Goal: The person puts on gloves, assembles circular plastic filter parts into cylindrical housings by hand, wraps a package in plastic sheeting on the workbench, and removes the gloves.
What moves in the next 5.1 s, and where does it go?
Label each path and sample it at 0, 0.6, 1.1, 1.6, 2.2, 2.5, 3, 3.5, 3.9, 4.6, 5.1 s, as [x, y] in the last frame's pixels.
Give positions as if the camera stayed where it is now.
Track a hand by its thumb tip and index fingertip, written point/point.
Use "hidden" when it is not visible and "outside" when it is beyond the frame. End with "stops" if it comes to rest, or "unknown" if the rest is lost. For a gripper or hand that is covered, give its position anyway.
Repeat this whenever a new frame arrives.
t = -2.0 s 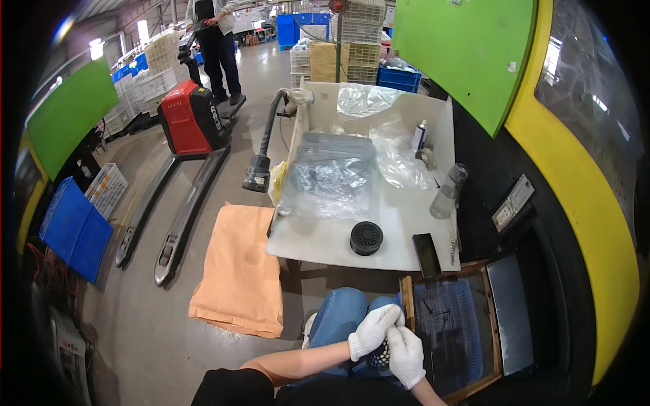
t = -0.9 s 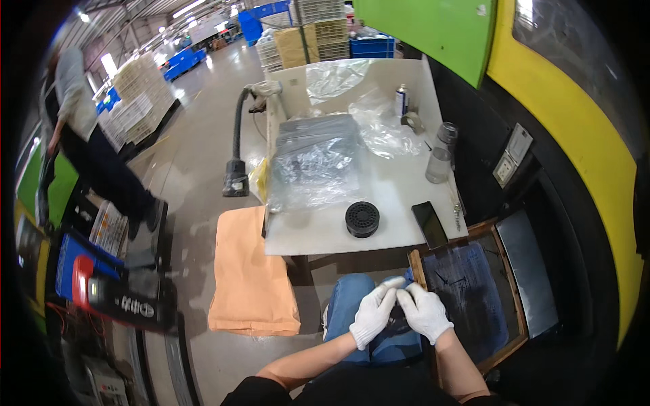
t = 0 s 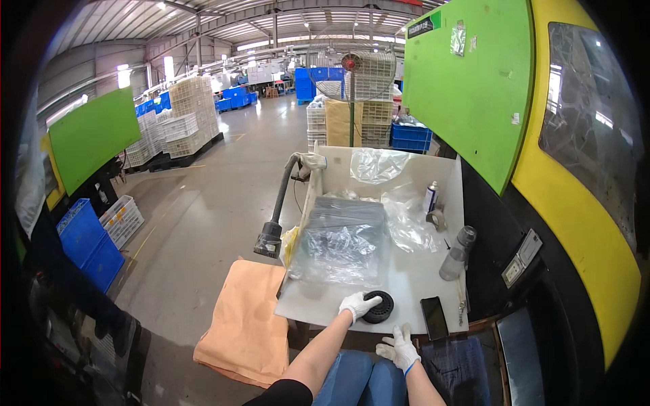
stack of black perforated discs: [377, 307] [393, 352] [368, 372] [365, 373] [376, 371] [374, 372] stops
left hand: [380, 299]/[371, 298] [379, 347]/[382, 336] [342, 366]/[372, 350] [340, 368]/[373, 344] [344, 366]/[374, 345] [344, 368]/[373, 345] [340, 369]/[374, 345] [338, 372]/[371, 346] [338, 374]/[372, 346] [334, 373]/[374, 347] [339, 371]/[369, 347]
right hand: [393, 328]/[407, 327] [382, 363]/[422, 335] [383, 384]/[390, 361] [385, 382]/[392, 360] [377, 391]/[389, 374] [375, 394]/[388, 376] [391, 383]/[388, 374] [368, 398]/[381, 380] [375, 397]/[387, 377] [396, 383]/[384, 375] [362, 404]/[376, 379]

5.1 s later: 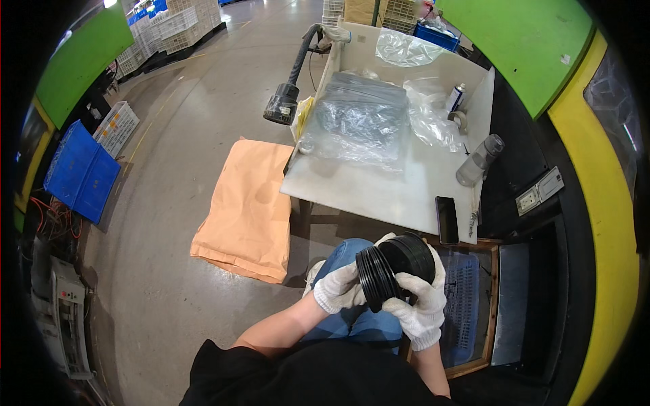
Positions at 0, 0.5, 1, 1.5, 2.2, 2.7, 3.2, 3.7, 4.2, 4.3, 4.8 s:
stack of black perforated discs: [393, 271] [394, 270] [395, 270] [384, 263] [369, 197] [357, 187] [367, 191] stops
left hand: [358, 263]/[388, 238] [358, 263]/[390, 244] [360, 264]/[390, 242] [362, 259]/[383, 240] [364, 188]/[361, 197] [353, 179]/[341, 175] [371, 205]/[376, 176] [373, 206]/[380, 165] [317, 198]/[316, 188] [318, 198]/[317, 188] [314, 215]/[318, 198]
right hand: [381, 308]/[400, 278] [392, 291]/[405, 274] [374, 303]/[397, 277] [369, 291]/[414, 247] [434, 348]/[436, 346] [423, 340]/[427, 334] [419, 345]/[428, 338] [418, 337]/[422, 337] [428, 352]/[430, 349] [429, 348]/[431, 347] [425, 346]/[429, 343]

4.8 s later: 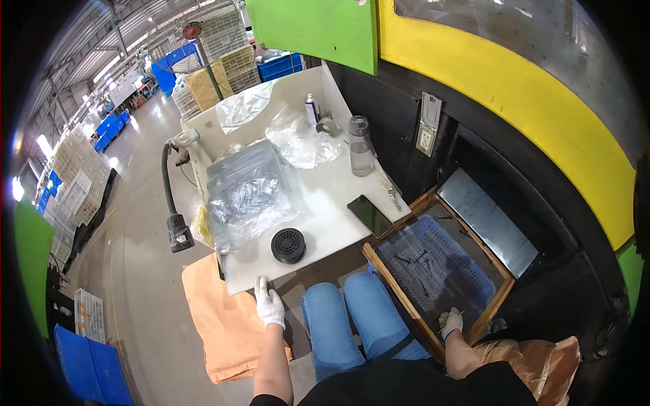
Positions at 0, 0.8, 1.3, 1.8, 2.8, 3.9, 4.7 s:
black perforated disc: hidden hidden hidden hidden [426, 313] [417, 284] [360, 297]
black perforated disc: hidden hidden hidden hidden [421, 283] [436, 236] [382, 259]
small metal trimming knife: hidden hidden hidden hidden hidden [428, 258] [400, 281]
left hand: [271, 292]/[263, 278] [272, 291]/[265, 277] [268, 293]/[262, 278] [268, 293]/[260, 278] [265, 294]/[256, 279] [363, 290]/[366, 283] [352, 284]/[358, 282]
right hand: [451, 312]/[453, 307] [454, 309]/[453, 308] [469, 304]/[466, 304] [500, 292]/[486, 295] [490, 295]/[479, 299] [433, 256]/[426, 252] [392, 276]/[387, 282]

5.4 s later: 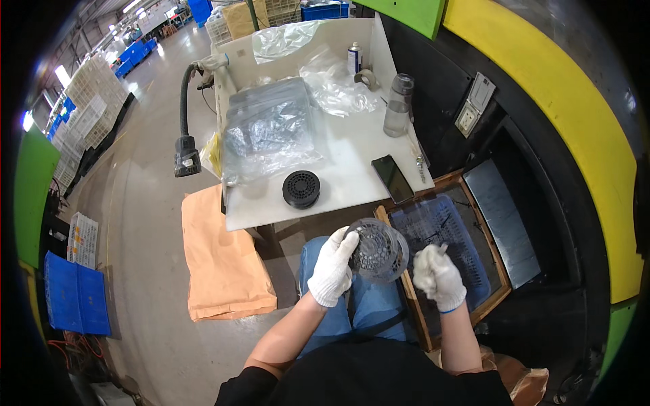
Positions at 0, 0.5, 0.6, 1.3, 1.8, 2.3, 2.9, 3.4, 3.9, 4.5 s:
black perforated disc: [374, 247] [378, 243] [384, 245] [363, 238] [353, 235] [322, 214] [338, 216] [324, 226] [367, 270] hidden
black perforated disc: [385, 257] [388, 247] [398, 245] [410, 250] [406, 258] [389, 258] [365, 262] [358, 252] [376, 227] [402, 233]
small metal trimming knife: hidden hidden hidden [444, 250] [449, 257] [432, 258] [395, 245] hidden hidden hidden
left hand: [353, 233]/[360, 226] [354, 235]/[367, 223] [357, 239]/[372, 226] [339, 235]/[343, 226] [327, 232]/[331, 224] [315, 225]/[337, 219] [347, 238]/[349, 247] [336, 238]/[348, 248] [371, 237]/[362, 245] [322, 200]/[315, 173]
right hand: [428, 249]/[421, 262] [405, 256]/[405, 265] [413, 249]/[415, 259] [434, 242]/[429, 256] [430, 246]/[428, 265] [411, 252]/[415, 270] [377, 240]/[373, 251] [368, 236]/[367, 240] [388, 221]/[386, 223] [416, 229]/[413, 233]

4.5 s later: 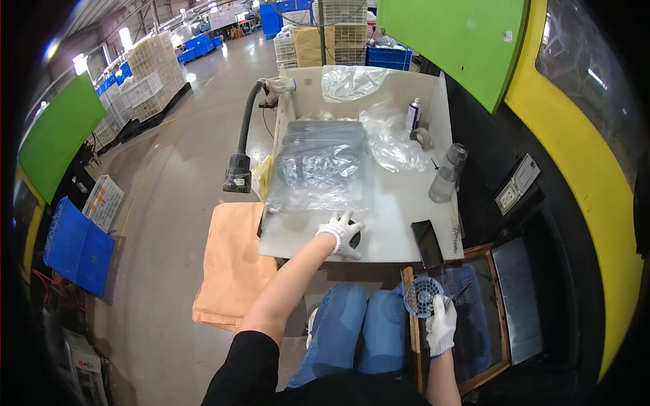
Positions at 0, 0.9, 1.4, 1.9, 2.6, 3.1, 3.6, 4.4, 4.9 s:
black perforated disc: [424, 296] [390, 342] [387, 334] [380, 309] hidden hidden hidden hidden hidden
bunch of black plastic sprue scraps: hidden hidden hidden [453, 299] [453, 299] [453, 299] [458, 291] [473, 282] [441, 305]
left hand: [356, 248]/[355, 221] [402, 307]/[413, 303] [384, 304]/[396, 293] [375, 279]/[383, 274] [345, 252]/[353, 215] [346, 250]/[349, 219] [349, 246]/[347, 219] [355, 244]/[350, 217] [358, 248]/[354, 222]
right hand: [438, 295]/[434, 299] [408, 310]/[396, 304] [407, 310]/[401, 316] [403, 291]/[390, 301] [452, 338]/[450, 343] [440, 313]/[444, 316] [443, 291]/[447, 300] [463, 285]/[466, 291] [434, 307]/[434, 314]

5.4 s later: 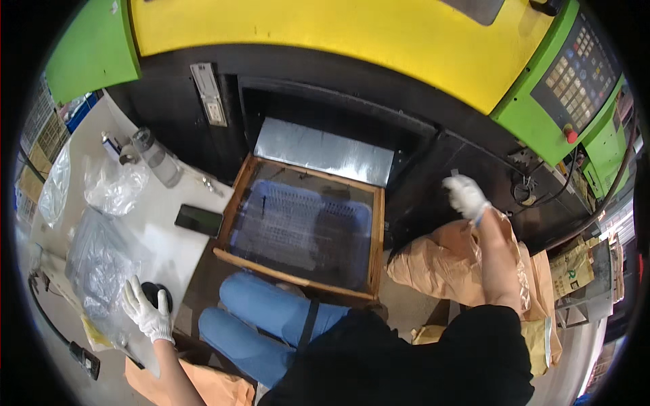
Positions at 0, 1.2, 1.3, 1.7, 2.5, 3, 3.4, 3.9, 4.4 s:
left hand: [158, 296]/[133, 280] [243, 403]/outside outside outside outside [306, 402]/[301, 398] [275, 405]/outside outside/[281, 404] [315, 405]/[306, 403]
right hand: [447, 187]/[446, 188] [400, 311]/[404, 316] [400, 337]/[400, 342] [398, 355]/[401, 356] [372, 295]/[375, 299] [326, 284]/[324, 277] [342, 274]/[345, 272] [346, 300]/[342, 295] [339, 310]/[336, 300]

